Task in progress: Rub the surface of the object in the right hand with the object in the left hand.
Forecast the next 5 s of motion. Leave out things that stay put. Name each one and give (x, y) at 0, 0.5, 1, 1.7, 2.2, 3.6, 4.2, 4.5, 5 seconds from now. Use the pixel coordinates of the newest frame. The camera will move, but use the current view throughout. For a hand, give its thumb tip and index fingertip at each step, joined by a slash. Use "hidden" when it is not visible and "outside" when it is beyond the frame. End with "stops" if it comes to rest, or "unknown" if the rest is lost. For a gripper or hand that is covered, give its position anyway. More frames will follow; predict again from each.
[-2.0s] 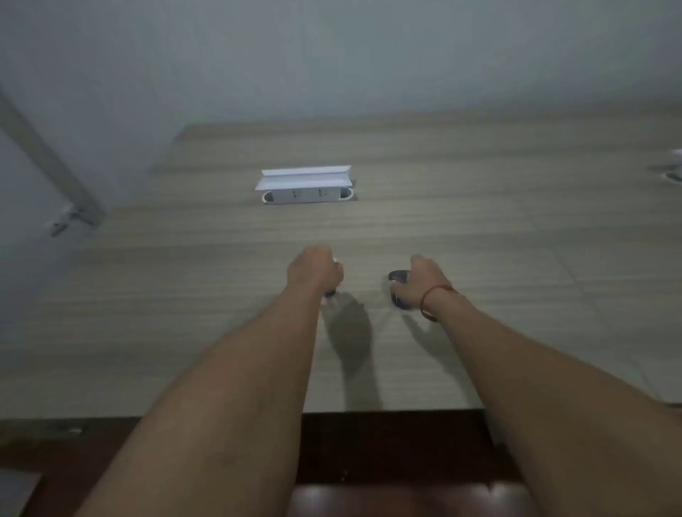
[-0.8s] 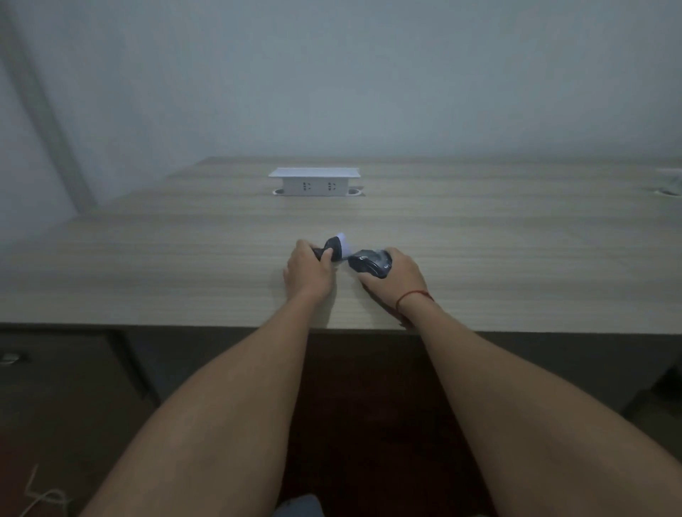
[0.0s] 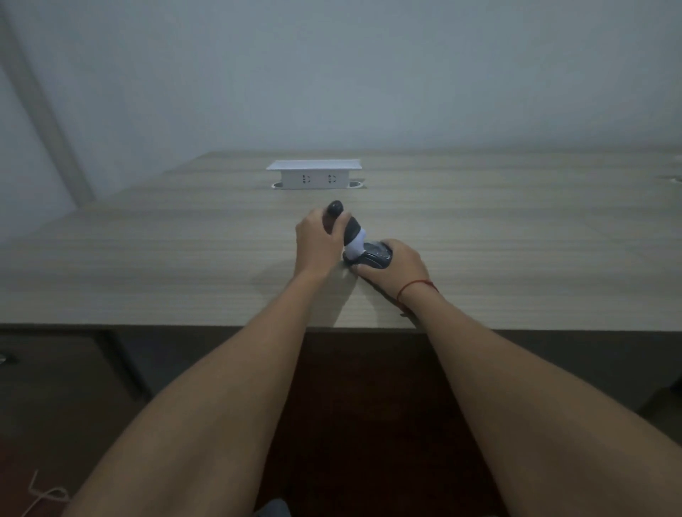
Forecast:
black-handled brush with white bristles: (347, 228) (342, 237) (336, 238) (337, 232) (332, 229) (336, 228) (337, 234) stops
left hand: (344, 210)/(336, 217) (343, 221)/(334, 225) (334, 224)/(327, 228) (338, 226)/(329, 228) (333, 216)/(322, 220) (331, 211)/(327, 221) (335, 217)/(328, 225) stops
right hand: (351, 268)/(371, 254) (352, 268)/(369, 255) (352, 268)/(370, 255) (352, 268)/(373, 246) (356, 275)/(370, 247) (335, 263)/(378, 247) (338, 265)/(379, 242) (342, 269)/(373, 235) (343, 269)/(375, 242)

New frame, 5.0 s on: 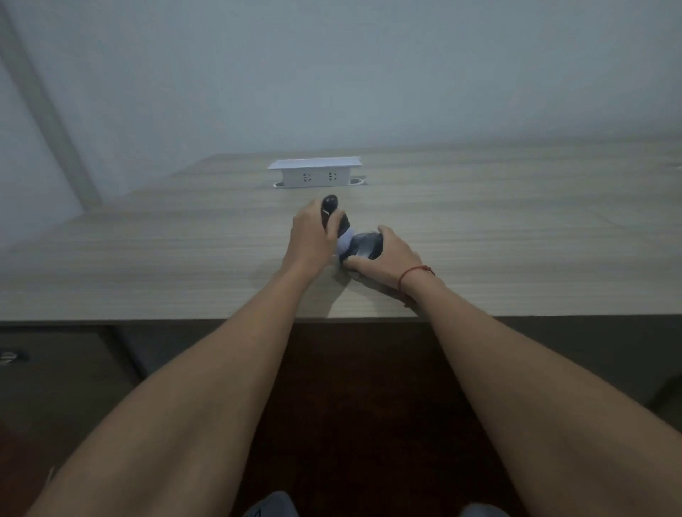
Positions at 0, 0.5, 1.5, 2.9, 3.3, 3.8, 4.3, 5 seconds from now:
black-handled brush with white bristles: (340, 224) (340, 225) (336, 225) (338, 241) (331, 241) (339, 242) (338, 244) (328, 237)
left hand: (337, 208)/(330, 215) (336, 212)/(332, 217) (334, 214)/(326, 218) (330, 226)/(325, 233) (324, 229)/(318, 234) (333, 230)/(330, 235) (331, 230)/(327, 236) (317, 220)/(316, 229)
right hand: (342, 261)/(374, 234) (337, 257)/(364, 245) (347, 261)/(368, 241) (367, 240)/(373, 239) (363, 243)/(373, 232) (368, 242)/(375, 239) (366, 244)/(374, 238) (359, 246)/(364, 237)

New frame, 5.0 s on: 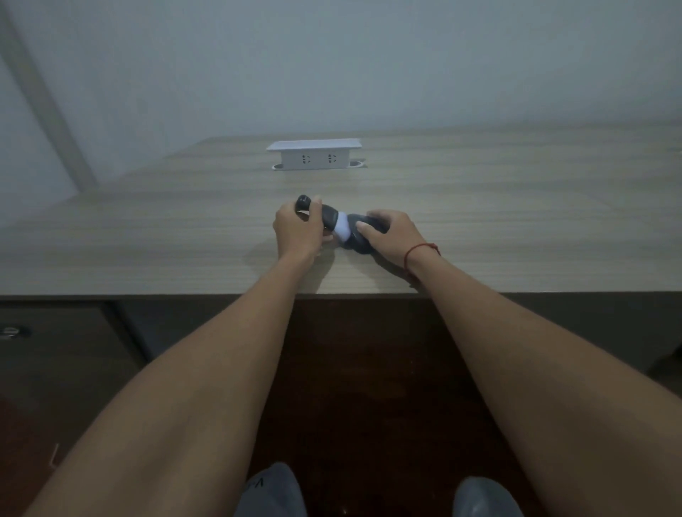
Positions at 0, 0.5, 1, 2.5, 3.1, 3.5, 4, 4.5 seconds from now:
black-handled brush with white bristles: (327, 216) (317, 212) (322, 199) (335, 203) (328, 203) (329, 200) (340, 204) (349, 191)
left hand: (316, 198)/(315, 208) (309, 197)/(304, 204) (312, 183)/(303, 191) (328, 182)/(323, 190) (318, 182)/(316, 196) (321, 179)/(319, 195) (338, 185)/(330, 199) (350, 173)/(341, 185)
right hand: (358, 224)/(364, 216) (338, 238)/(360, 225) (345, 245)/(361, 214) (359, 215)/(388, 209) (343, 235)/(376, 205) (342, 236)/(364, 227) stops

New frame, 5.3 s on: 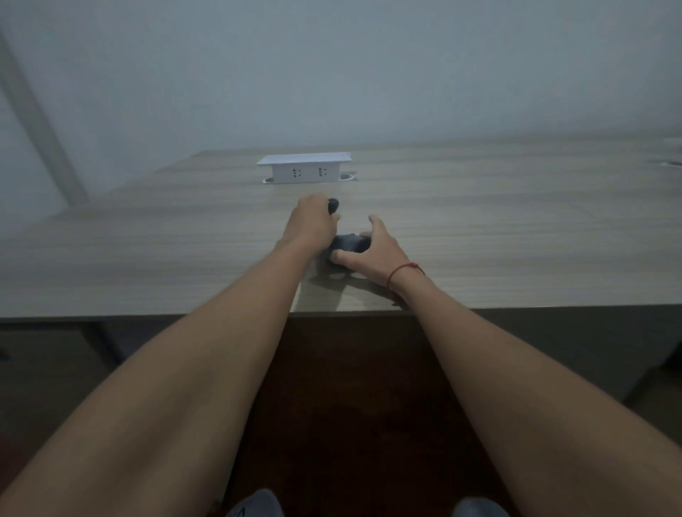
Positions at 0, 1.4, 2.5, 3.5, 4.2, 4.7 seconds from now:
black-handled brush with white bristles: (334, 210) (323, 226) (333, 227) (331, 216) (317, 225) (311, 209)
left hand: (335, 208)/(330, 212) (321, 212)/(318, 223) (334, 213)/(329, 217) (331, 202)/(322, 215) (317, 209)/(305, 209) (308, 193)/(300, 193)
right hand: (326, 253)/(366, 214) (326, 255)/(349, 237) (349, 233)/(355, 238) (330, 247)/(357, 244) (331, 257)/(352, 239) (332, 261)/(347, 233)

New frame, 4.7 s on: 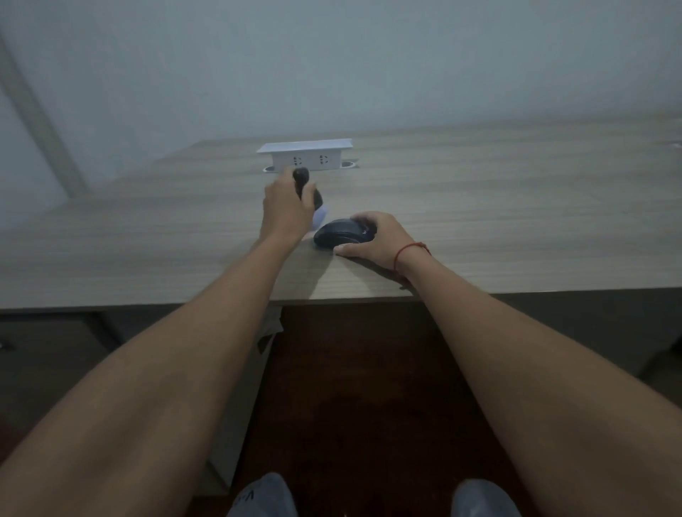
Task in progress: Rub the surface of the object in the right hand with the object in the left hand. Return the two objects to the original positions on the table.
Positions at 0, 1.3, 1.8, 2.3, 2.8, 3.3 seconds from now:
black-handled brush with white bristles: (312, 197) (324, 219) (330, 217) (328, 227) (329, 205) (314, 235)
dark grey computer mouse: (343, 233) (357, 234) stops
left hand: (309, 180)/(301, 180) (319, 201)/(306, 203) (328, 199)/(320, 202) (324, 208)/(316, 211) (323, 191)/(312, 194) (309, 214)/(286, 234)
right hand: (335, 249)/(349, 221) (360, 214)/(362, 230) (359, 214)/(364, 230) (360, 211)/(367, 229) (360, 212)/(366, 228) (404, 198)/(387, 220)

